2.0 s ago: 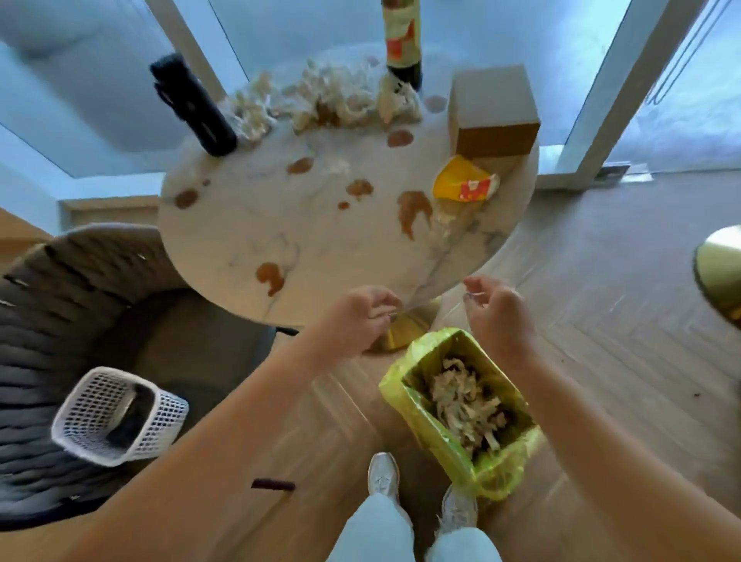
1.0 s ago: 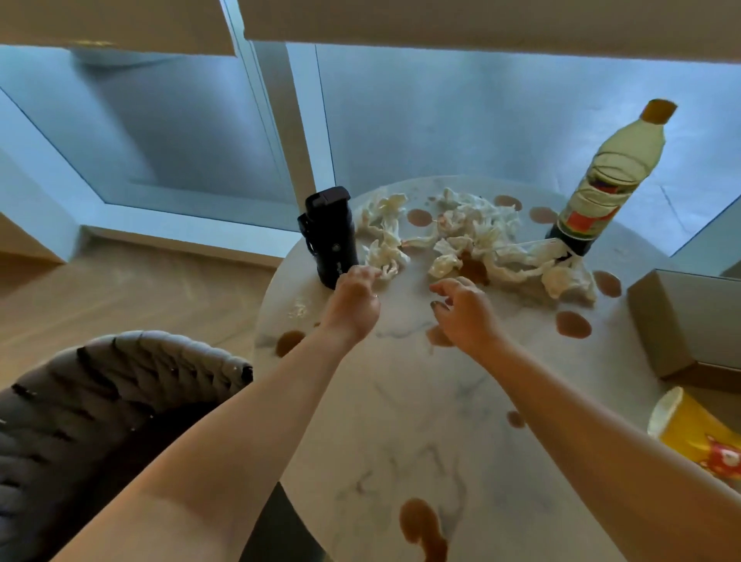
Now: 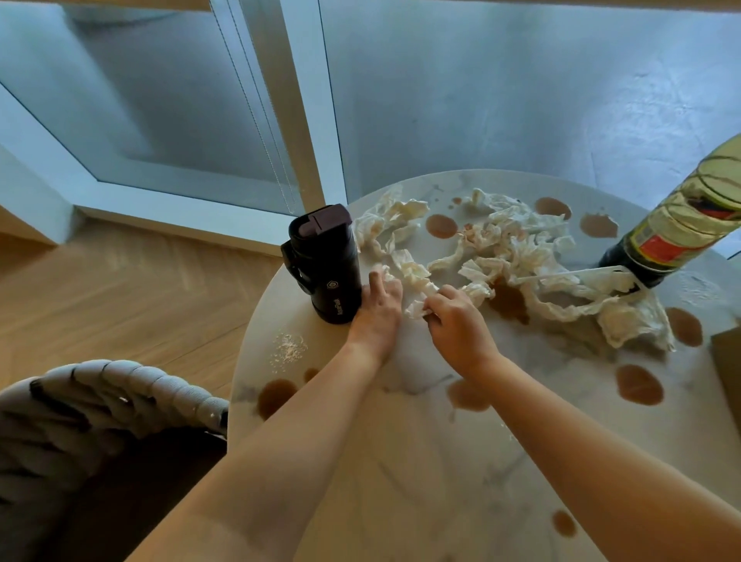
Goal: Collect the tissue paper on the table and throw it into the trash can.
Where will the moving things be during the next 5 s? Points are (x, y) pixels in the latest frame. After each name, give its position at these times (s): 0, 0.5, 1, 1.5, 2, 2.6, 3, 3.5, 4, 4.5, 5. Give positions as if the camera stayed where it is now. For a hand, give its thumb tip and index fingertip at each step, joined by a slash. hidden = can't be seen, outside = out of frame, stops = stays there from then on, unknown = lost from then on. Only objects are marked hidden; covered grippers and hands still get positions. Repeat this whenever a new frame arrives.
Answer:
small crumpled white tissue: (383, 275) (397, 321) (406, 459) outside outside hidden hidden hidden hidden hidden hidden
long twisted white tissue strip: (415, 278) (417, 296) (489, 444) outside outside hidden hidden hidden hidden hidden hidden
small white tissue scrap: hidden hidden hidden hidden hidden hidden hidden (440, 272) (440, 272) (440, 267) (444, 299)
small white tissue scrap: hidden hidden hidden hidden hidden hidden hidden hidden (473, 299) (466, 301) (493, 349)
small twisted white tissue: hidden hidden hidden hidden hidden hidden hidden hidden hidden (450, 285) (453, 318)
left hand: (378, 302)/(390, 281) (371, 337)/(392, 312) (386, 471)/(396, 442) outside outside outside outside outside (424, 298)/(440, 273) (417, 275)/(428, 274) (422, 305)/(425, 301)
right hand: (431, 311)/(427, 318) (442, 335)/(436, 332) (507, 517)/(508, 507) outside outside outside outside outside (480, 329)/(485, 303) (472, 305)/(469, 303) (497, 354)/(499, 351)

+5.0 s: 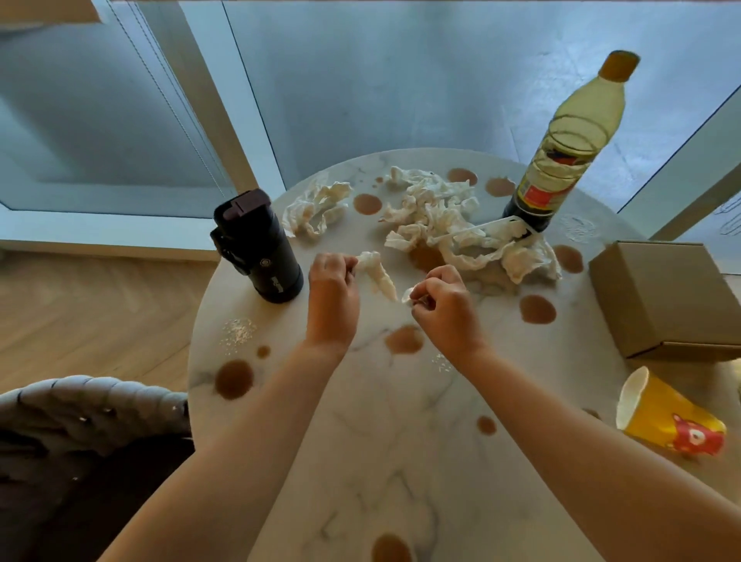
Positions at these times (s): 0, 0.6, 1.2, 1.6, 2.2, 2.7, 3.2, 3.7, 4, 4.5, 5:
small white tissue scrap: (366, 262) outside outside hidden hidden hidden hidden hidden hidden hidden hidden
small white tissue scrap: (411, 297) outside outside hidden hidden hidden hidden hidden hidden hidden hidden
small twisted white tissue: (383, 282) (377, 370) (377, 370) (377, 370) (377, 370) (374, 340) (372, 314) (389, 271) (419, 287) outside outside
short white tissue strip: (469, 261) (469, 261) (469, 261) (469, 261) (469, 261) (469, 261) (459, 261) (458, 264) (471, 267) (709, 532) outside
left hand: (348, 270)/(350, 266) outside outside outside outside (423, 400)/(425, 367) (361, 326)/(362, 313) (387, 282)/(379, 268) (415, 298)/(405, 281) outside/(645, 559) outside
right hand: (416, 301)/(418, 299) outside outside outside outside (540, 385)/(532, 366) (469, 274)/(469, 250) (469, 272)/(470, 271) (489, 292)/(489, 284) outside outside

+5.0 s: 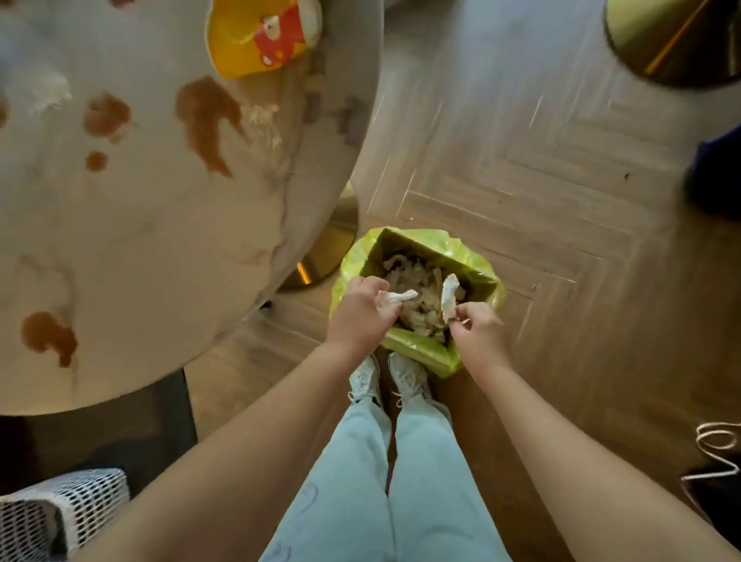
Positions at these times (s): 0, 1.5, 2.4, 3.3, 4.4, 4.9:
crumpled white tissue piece: outside outside outside outside (341, 300) (396, 305)
long thin white tissue strip: outside outside outside outside (429, 297) (432, 316)
left hand: (401, 301)/(387, 282) outside outside outside (334, 337)/(332, 325) (385, 314)/(385, 311)
right hand: (456, 318)/(453, 315) outside outside outside (401, 318)/(400, 296) (444, 322)/(439, 310)

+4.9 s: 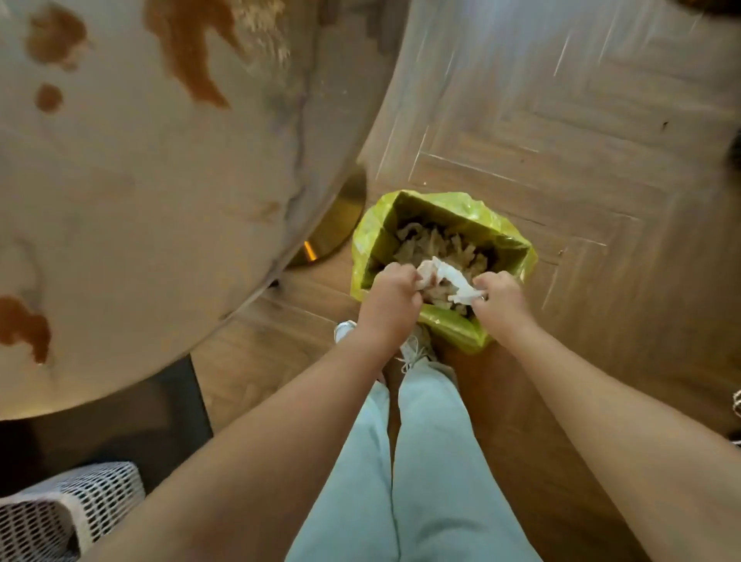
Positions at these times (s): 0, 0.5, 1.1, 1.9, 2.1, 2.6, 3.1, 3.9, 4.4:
small folded white tissue: outside outside outside outside outside outside (306, 90) hidden hidden
white tissue wad: outside outside outside outside outside outside (410, 58) hidden hidden
left hand: (414, 286)/(413, 281) (414, 284)/(419, 266) outside outside outside outside (319, 132)/(293, 61) (403, 246)/(406, 210) outside
right hand: (479, 293)/(472, 279) (502, 272)/(487, 248) outside outside outside outside (438, 111)/(448, 42) (492, 252)/(494, 220) outside

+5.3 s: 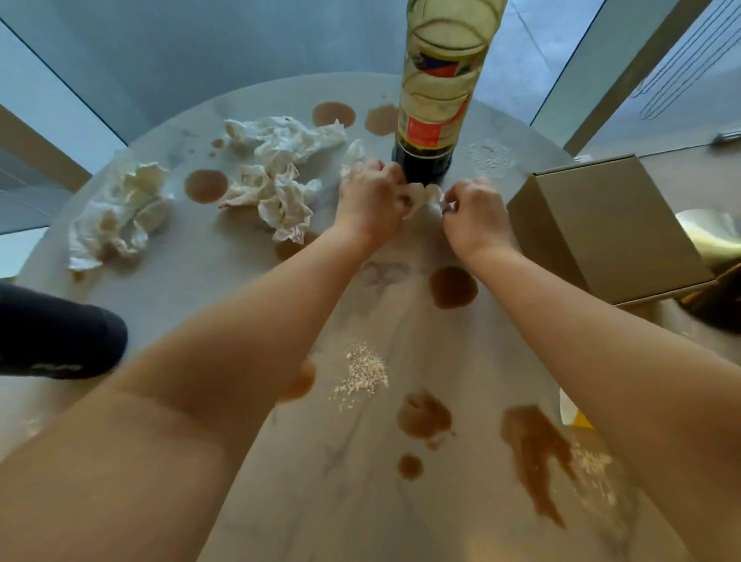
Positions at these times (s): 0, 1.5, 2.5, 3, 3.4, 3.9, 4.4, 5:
white tissue wad: (413, 197) outside hidden hidden hidden hidden hidden hidden
rolled white tissue strip: (441, 200) outside hidden hidden hidden hidden hidden hidden
ragged crumpled white tissue: (288, 206) (288, 206) (288, 206) (288, 206) (288, 206) (288, 206) (293, 197) (306, 214)
curled white tissue strip: (353, 156) (353, 156) (353, 156) (353, 156) (353, 156) (353, 156) (343, 185) (365, 193)
left hand: (402, 194)/(394, 177) outside outside outside (301, 392)/(309, 357) (241, 242)/(251, 221) (287, 207)/(289, 184) (286, 235)/(289, 219)
right hand: (453, 202)/(449, 195) outside outside outside (497, 379)/(475, 328) (350, 222)/(356, 204) (357, 205)/(349, 204) (385, 232)/(381, 237)

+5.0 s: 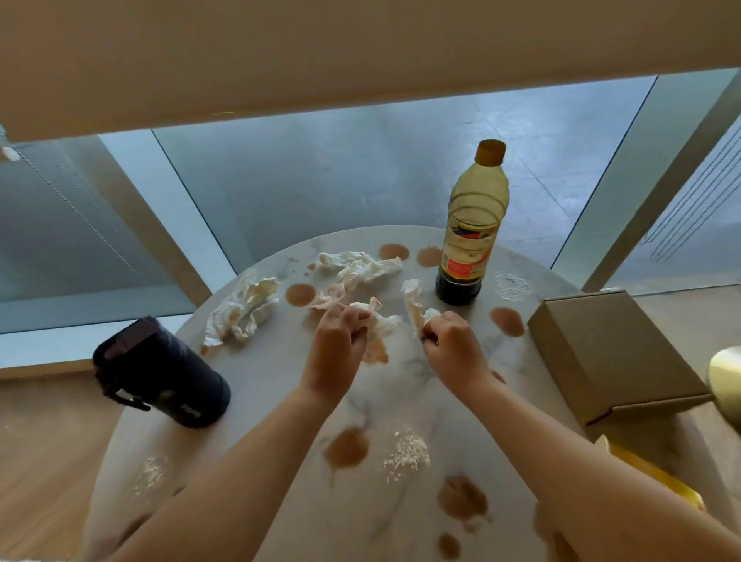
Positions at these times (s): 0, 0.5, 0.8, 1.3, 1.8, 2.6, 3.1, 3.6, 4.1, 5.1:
yellow paper cup: (651, 470) (651, 470) (651, 470) (651, 470) (651, 470) (624, 491) (499, 398) (419, 345) (447, 351) outside
ragged crumpled white tissue: (376, 319) outside outside outside hidden hidden hidden hidden hidden hidden
curled white tissue strip: (417, 307) outside outside outside hidden hidden hidden hidden hidden hidden
long crumpled white tissue: (361, 276) (361, 276) (361, 276) (361, 276) (361, 276) (361, 276) (361, 276) (364, 271) (384, 310) outside
left hand: (360, 332)/(364, 321) outside outside outside outside outside (441, 478)/(443, 454) (350, 309)/(346, 271) (352, 322)/(354, 315) outside
right hand: (432, 336)/(428, 340) outside outside outside outside (667, 534)/(638, 484) (530, 441)/(529, 415) (426, 370)/(423, 347) (458, 380)/(452, 352) outside

